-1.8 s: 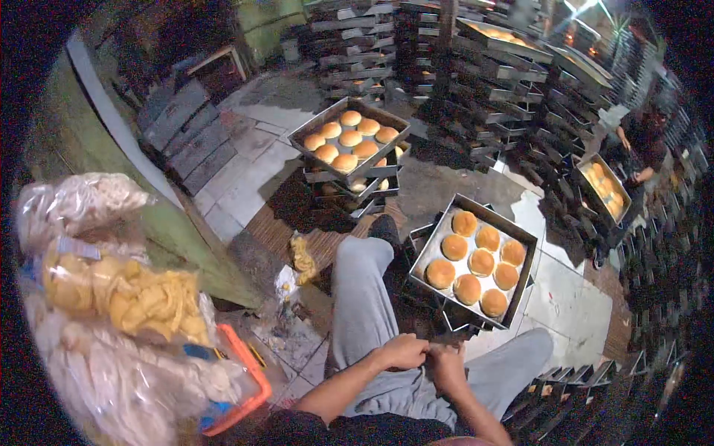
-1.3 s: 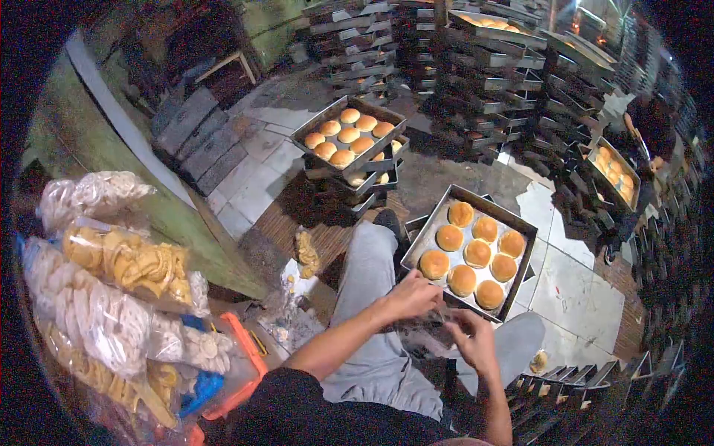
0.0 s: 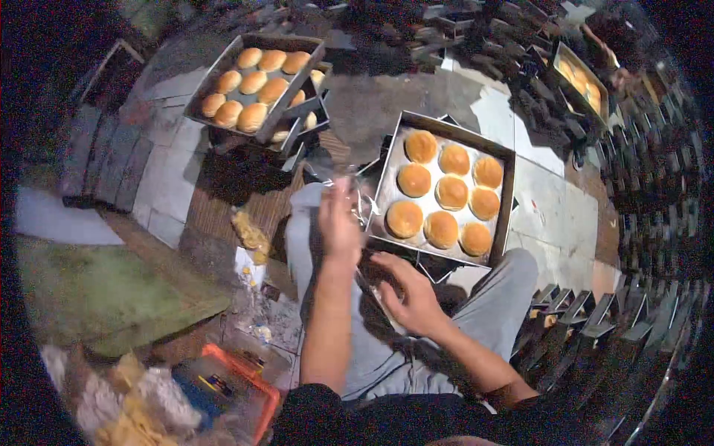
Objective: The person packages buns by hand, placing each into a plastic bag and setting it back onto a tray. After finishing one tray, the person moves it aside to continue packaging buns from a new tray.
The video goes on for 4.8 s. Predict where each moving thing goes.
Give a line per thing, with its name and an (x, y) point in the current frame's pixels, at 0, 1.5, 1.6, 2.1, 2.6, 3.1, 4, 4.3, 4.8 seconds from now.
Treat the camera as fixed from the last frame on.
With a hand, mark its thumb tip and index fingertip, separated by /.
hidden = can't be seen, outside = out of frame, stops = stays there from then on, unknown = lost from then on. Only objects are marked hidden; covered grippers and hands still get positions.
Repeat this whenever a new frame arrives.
golden round bun: (404, 219) (385, 250) (391, 243) (406, 235) (424, 224) (359, 237) (366, 287) (352, 238) (349, 264)
clear printed plastic bag: (351, 198) (372, 220) (371, 206) (387, 214) (419, 218) (356, 232) (367, 285) (354, 237) (350, 263)
left hand: (344, 186)/(353, 183) (339, 220)/(365, 206) (347, 221)/(374, 203) (373, 244)/(405, 219) (408, 264)/(439, 238) (341, 284)/(383, 254) (322, 295)/(309, 294) (303, 265)/(292, 272) (315, 281)/(304, 289)
right hand: (392, 281)/(393, 252) (407, 290)/(409, 258) (404, 287)/(400, 258) (419, 301)/(419, 271) (446, 320)/(450, 293) (431, 351)/(430, 340) (385, 276)/(386, 271) (384, 241)/(386, 242) (380, 249)/(381, 257)

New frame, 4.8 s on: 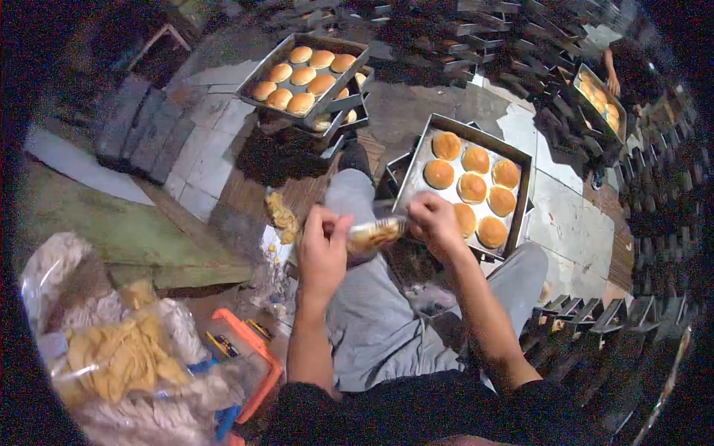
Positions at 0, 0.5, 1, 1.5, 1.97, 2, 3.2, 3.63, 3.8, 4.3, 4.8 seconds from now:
golden round bun: (375, 234) (404, 246) (426, 207) stops
golden round bun: (463, 220) (463, 220) (463, 220) (463, 220) (463, 220) (463, 220) (476, 242) (424, 231) (433, 200) (422, 201) (390, 255)
clear printed plastic bag: (375, 234) (404, 246) (426, 207) stops
clear printed plastic bag: hidden hidden hidden (434, 297) (450, 260) (450, 263) (413, 200) (408, 185) (425, 190) (422, 202) (391, 256)
left hand: (348, 217)/(337, 225) (419, 277)/(404, 272) (422, 269)/(419, 266) (433, 287)/(427, 286) (439, 261)/(444, 252) (440, 262)/(446, 251) (391, 186)/(411, 180) (390, 186)/(420, 181) (405, 196)/(427, 187) (399, 194)/(426, 188) (374, 270)/(369, 268)
right hand: (405, 208)/(405, 216) (432, 236)/(424, 231) (438, 269)/(442, 260) (436, 315)/(439, 303) (446, 290)/(445, 265) (446, 290)/(449, 263) (490, 246)/(490, 235) (445, 276)/(440, 241) (436, 255)/(436, 216) (422, 273)/(420, 270) (421, 254)/(420, 246)

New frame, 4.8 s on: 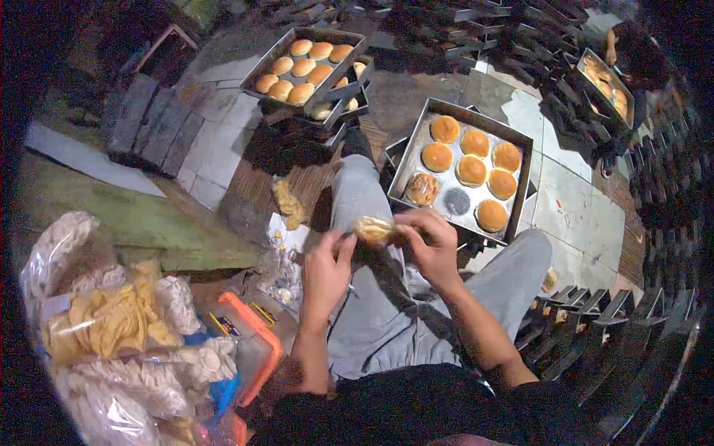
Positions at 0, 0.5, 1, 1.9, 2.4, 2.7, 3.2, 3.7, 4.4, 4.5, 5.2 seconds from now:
golden round bun: (373, 231) (379, 237) (356, 221) (475, 194) (473, 195) (464, 199) (456, 194) (460, 204) stops
clear printed plastic bag: (373, 231) (380, 237) (357, 221) (475, 194) (473, 195) (464, 199) (456, 194) (460, 204) stops
left hand: (358, 245)/(355, 245) (347, 226)/(344, 228) (330, 235)/(328, 239) (431, 210)/(427, 192) (421, 289)/(436, 258) (463, 335)/(481, 295) (323, 278)/(318, 274) (314, 293)/(314, 292) (443, 243)/(437, 220) (447, 259)/(448, 242) (467, 279)/(491, 271)
right hand: (400, 227)/(400, 220) (414, 218)/(415, 215) (385, 218)/(381, 229) (482, 213)/(486, 209) (474, 197)/(493, 194) (468, 201)/(483, 197) (458, 201)/(480, 184) (462, 220)/(463, 196) (429, 293)/(432, 282) (430, 297)/(434, 285) (450, 299)/(467, 269)

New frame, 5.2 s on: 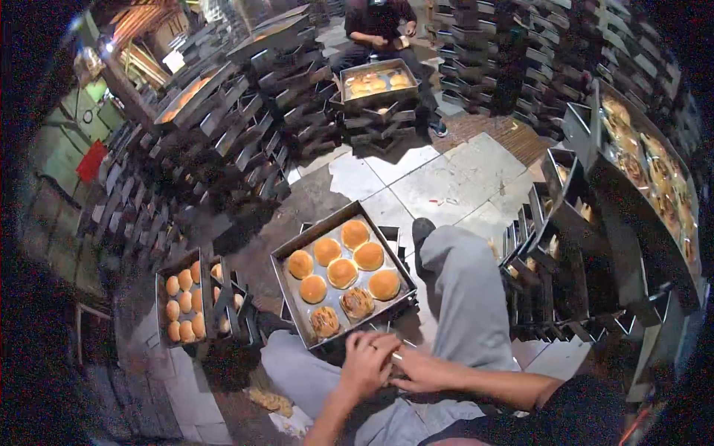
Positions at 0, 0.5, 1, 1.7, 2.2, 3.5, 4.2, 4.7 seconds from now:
golden round bun: (385, 284) (385, 284) (379, 291) (366, 305) (298, 337) (312, 381) (325, 378) (313, 377)
clear printed plastic bag: (390, 351) (311, 337) (287, 338) (272, 328) (300, 331) (318, 377) (331, 369) (317, 370)
left hand: (386, 359)/(394, 338) (278, 338)/(290, 329) (252, 351)/(257, 333) (254, 344)/(259, 326) (273, 345)/(282, 327) (295, 397)/(307, 392) (263, 387)/(264, 389) (257, 389)/(259, 395)
right hand: (392, 380)/(383, 351) (335, 355)/(321, 333) (375, 272)/(382, 261) (370, 303)/(362, 287) (310, 364)/(285, 352) (309, 379)/(308, 375) (297, 354)/(300, 352) (287, 350)/(293, 350)

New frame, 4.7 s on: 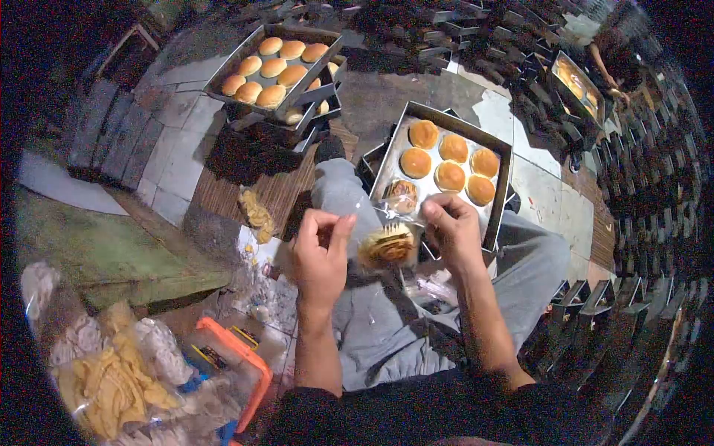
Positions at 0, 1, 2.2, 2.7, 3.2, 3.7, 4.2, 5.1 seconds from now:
golden round bun: (387, 246) (474, 220) (479, 223) stops
golden round bun: (415, 163) (415, 163) (415, 163) (415, 163) (412, 167) (425, 235) (443, 205) (369, 232)
clear printed plastic bag: (387, 241) (474, 220) (479, 223) stops
clear printed plastic bag: hidden hidden (432, 256) (341, 173) (355, 166) (373, 184) (425, 200) (368, 233)
left hand: (346, 219)/(338, 226) (408, 298)/(395, 298) (450, 270)/(465, 255) (345, 151)/(352, 147) (335, 140)/(346, 136) (368, 163)/(390, 163) (435, 205)/(457, 195) (341, 220)/(340, 217)
right hand: (419, 207)/(418, 211) (465, 236)/(481, 219) (451, 295)/(455, 259) (411, 200)/(410, 189) (422, 150)/(420, 160) (445, 253)/(444, 230) (456, 269)/(455, 249) (399, 224)/(398, 214)

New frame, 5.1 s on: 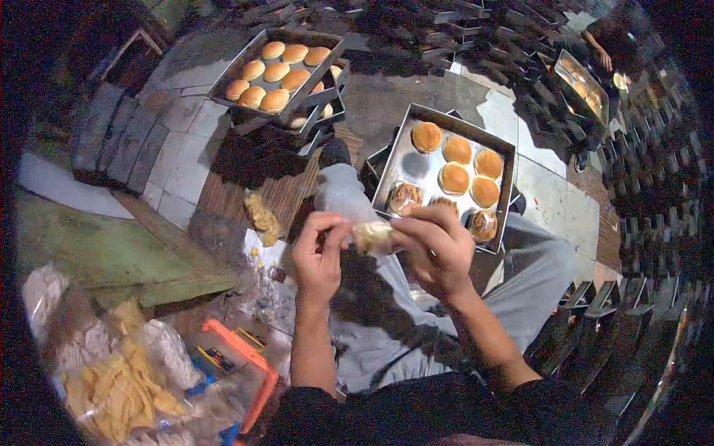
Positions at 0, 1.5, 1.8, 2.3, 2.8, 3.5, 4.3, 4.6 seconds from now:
golden round bun: (373, 236) (421, 168) stops
golden round bun: (426, 137) (426, 137) (426, 137) (426, 137) (426, 137) (421, 142) (426, 209) (446, 207)
clear printed plastic bag: (373, 236) (421, 168) stops
clear printed plastic bag: hidden hidden hidden (467, 278) (482, 214) (357, 144) (416, 185) (455, 209)
left hand: (344, 225)/(342, 221) (438, 299)/(438, 295) (440, 309)/(441, 299) (445, 289)/(445, 283) (488, 266)/(497, 237) (347, 145)/(356, 138) (404, 190)/(432, 181) (421, 205)/(439, 195)
right hand: (401, 229)/(400, 218) (452, 261)/(449, 252) (447, 312)/(451, 297) (478, 294)/(483, 283) (458, 275)/(474, 229) (422, 123)/(434, 128) (440, 256)/(440, 226) (450, 267)/(451, 257)

